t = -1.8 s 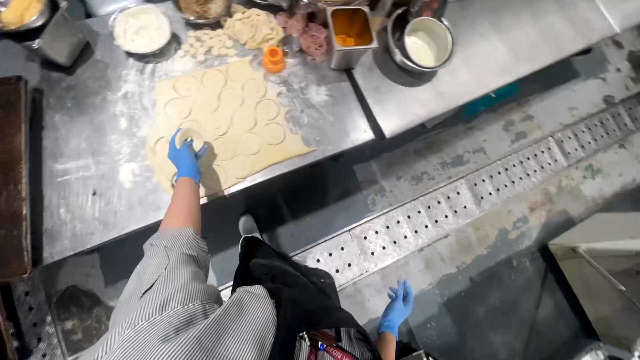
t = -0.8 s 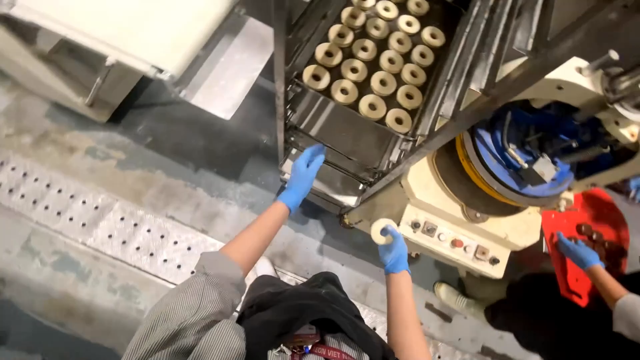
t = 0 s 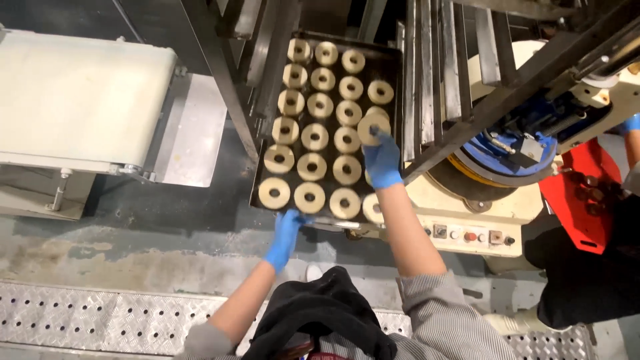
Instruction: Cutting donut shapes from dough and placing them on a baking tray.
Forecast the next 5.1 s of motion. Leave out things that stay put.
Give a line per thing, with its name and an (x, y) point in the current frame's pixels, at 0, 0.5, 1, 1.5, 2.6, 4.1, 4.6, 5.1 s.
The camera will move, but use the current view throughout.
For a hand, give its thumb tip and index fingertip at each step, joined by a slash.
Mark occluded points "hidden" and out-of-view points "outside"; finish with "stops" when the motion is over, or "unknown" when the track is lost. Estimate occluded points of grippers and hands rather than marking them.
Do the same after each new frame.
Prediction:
black baking tray of donuts: (328, 130) (328, 152) (337, 110) (322, 102) stops
raw dough ring: (373, 129) (383, 86) (390, 45) hidden hidden hidden hidden hidden
left hand: (295, 211)/(302, 211) (291, 242)/(298, 234) (307, 200)/(311, 194) (288, 167)/(299, 166) (218, 207)/(228, 210) (242, 163)/(244, 164) (255, 160)/(256, 155) (252, 150)/(254, 142)
right hand: (380, 131)/(377, 124) (377, 93)/(395, 71) (356, 190)/(343, 174) (336, 193)/(326, 204) (313, 183)/(310, 187) (283, 183)/(276, 192) (335, 188)/(331, 190) (335, 189)/(339, 188)

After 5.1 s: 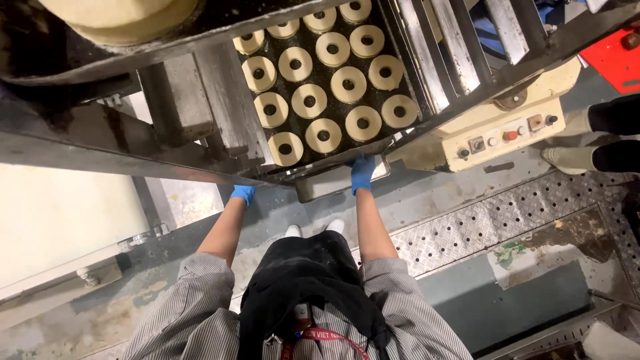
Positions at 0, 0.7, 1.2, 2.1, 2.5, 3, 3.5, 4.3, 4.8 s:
silver perforated baking tray: hidden hidden (183, 172) (204, 119) (128, 206) (182, 269) (278, 267) outside outside
left hand: (260, 158)/(255, 146) (250, 155)/(238, 141) (221, 161)/(218, 161) (156, 162)/(165, 168) (39, 286)/(55, 292) (85, 328)/(95, 340) (205, 246)/(200, 245) outside outside
right hand: (361, 151)/(364, 147) (357, 152)/(361, 152) (335, 164)/(331, 176) (363, 199)/(357, 205) (278, 199)/(274, 202) (273, 237)/(286, 240) (365, 312)/(366, 324) outside outside

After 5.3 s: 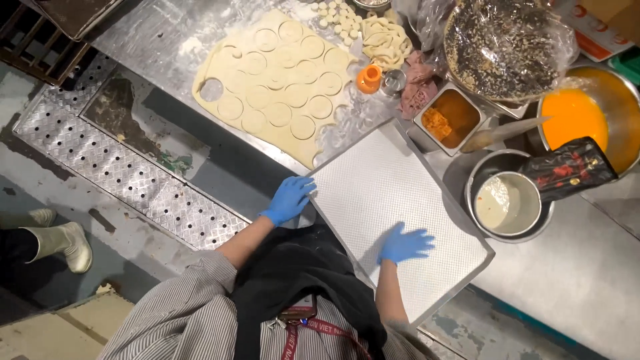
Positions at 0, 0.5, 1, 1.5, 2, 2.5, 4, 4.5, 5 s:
raw dough ring: (312, 47) (312, 47) (312, 47) (329, 42) (320, 35) (325, 71) (385, 143) stops
raw dough ring: (265, 40) (265, 40) (265, 40) (274, 36) (284, 32) (286, 43) (343, 128) (364, 156) (363, 156)
raw dough ring: (290, 31) (290, 31) (290, 31) (290, 31) (290, 31) (290, 31) (290, 31) (290, 31) (301, 43)
left hand: (308, 198)/(313, 183) (303, 195)/(314, 177) (255, 28)/(257, 21) (281, 21)/(272, 16) (295, 36)/(288, 25) (287, 37)/(282, 31) (314, 53)/(315, 42) (301, 22)/(301, 18) (308, 47)/(302, 41)
right hand: (403, 222)/(428, 230) (397, 168)/(417, 168) (346, 53)/(347, 46) (341, 51)/(347, 51) (324, 52)/(328, 48) (322, 77)/(327, 72) (342, 118)/(346, 114) (366, 143)/(378, 145) (335, 75)/(348, 63)

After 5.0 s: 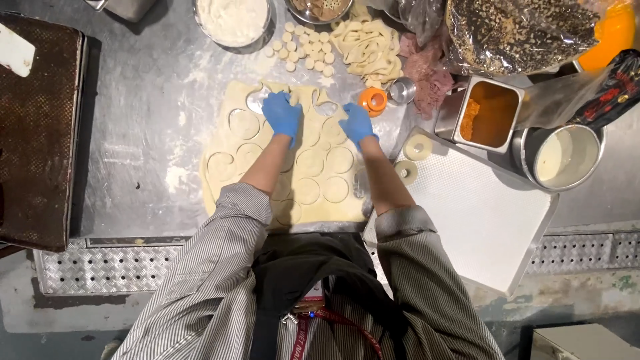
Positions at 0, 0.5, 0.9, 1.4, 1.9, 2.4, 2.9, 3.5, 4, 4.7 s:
raw dough ring: (283, 98) (310, 114) (332, 141) (393, 200) stops
raw dough ring: (243, 123) (243, 123) (243, 123) (241, 125) (338, 157) (380, 231) stops
raw dough ring: (335, 130) (335, 130) (335, 130) (335, 130) (335, 130) (335, 130) (348, 122) (361, 147) (447, 160) (439, 164)
raw dough ring: hidden hidden hidden (284, 131) (284, 131) (284, 131) (284, 131) (284, 131) (284, 131) (260, 119)
left hand: (298, 103)/(288, 101) (307, 113)/(309, 105) (322, 135)/(314, 109) (253, 127)/(242, 116) (344, 159)/(331, 146) (322, 104)/(320, 100) (356, 127)/(344, 121) (362, 145)/(365, 136) (340, 154)/(341, 146) (272, 123)/(271, 116)
right hand: (341, 116)/(349, 97) (333, 119)/(329, 116) (333, 141)/(331, 129) (397, 199)/(398, 194) (391, 192)/(393, 177) (385, 231)/(387, 224) (411, 211)/(413, 204) (382, 177)/(390, 160) (442, 166)/(457, 155) (314, 141)/(310, 131)

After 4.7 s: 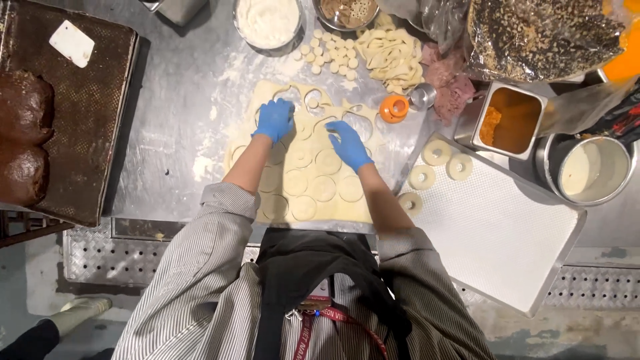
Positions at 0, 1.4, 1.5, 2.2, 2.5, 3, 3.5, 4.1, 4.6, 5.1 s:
raw dough ring: (283, 112) (443, 192) stops
raw dough ring: hidden (307, 124) (310, 124) (414, 200) (427, 222) stops
raw dough ring: (355, 159) (355, 159) (355, 159) (355, 159) (355, 159) (355, 159) (352, 156) (417, 241) (412, 242) (406, 241)
raw dough ring: hidden hidden hidden (297, 155) (297, 155) (297, 155) (297, 155) (293, 151) (298, 156) (446, 189)
left hand: (294, 115)/(294, 109) (302, 124)/(310, 115) (307, 121)/(314, 111) (386, 170)/(390, 162) (355, 166)/(360, 152) (349, 151)/(353, 141) (289, 140)/(291, 138) (300, 154)/(295, 149) (297, 153)/(303, 148) (431, 188)/(427, 173)
right hand: (332, 134)/(329, 124) (453, 196)/(466, 191) (457, 202)/(469, 198) (419, 200)/(424, 185) (429, 221)/(436, 213) (389, 182)/(392, 172) (353, 164)/(351, 156) (425, 241)/(425, 233) (422, 242)/(427, 238) (453, 198)/(452, 183)

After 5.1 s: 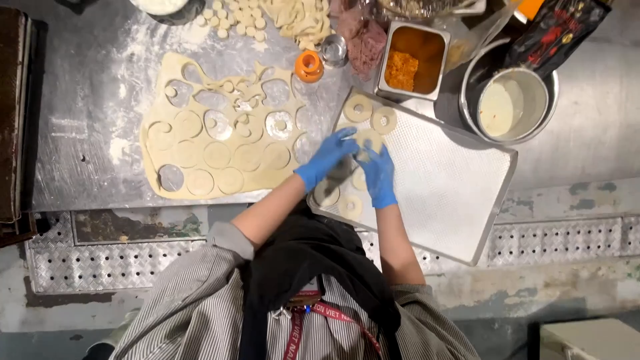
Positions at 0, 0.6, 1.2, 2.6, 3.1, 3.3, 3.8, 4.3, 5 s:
raw dough ring: (368, 143) (408, 128) (404, 133) (404, 133) (404, 133) (404, 133) (404, 133) (407, 127) (405, 124)
raw dough ring: (248, 127) (248, 127) (248, 127) (352, 150) (389, 163) (394, 157) (394, 157) (394, 157) (393, 150)
raw dough ring: (187, 124) (187, 124) (187, 124) (165, 117) (302, 138) (377, 177) (381, 184) stops
left hand: (351, 143)/(349, 130) (211, 150)/(212, 142) (181, 133)/(182, 127) (167, 115)/(169, 109) (298, 130)/(305, 130) (363, 162)/(367, 149) (316, 130)/(320, 122) (274, 124)/(279, 115) (167, 113)/(168, 105)
right hand: (372, 150)/(372, 136) (401, 125)/(408, 121) (323, 117)/(323, 111) (349, 152)/(351, 143) (388, 162)/(398, 153) (378, 173)/(380, 160) (382, 181)/(388, 175) (413, 130)/(425, 124) (403, 147)/(420, 139)

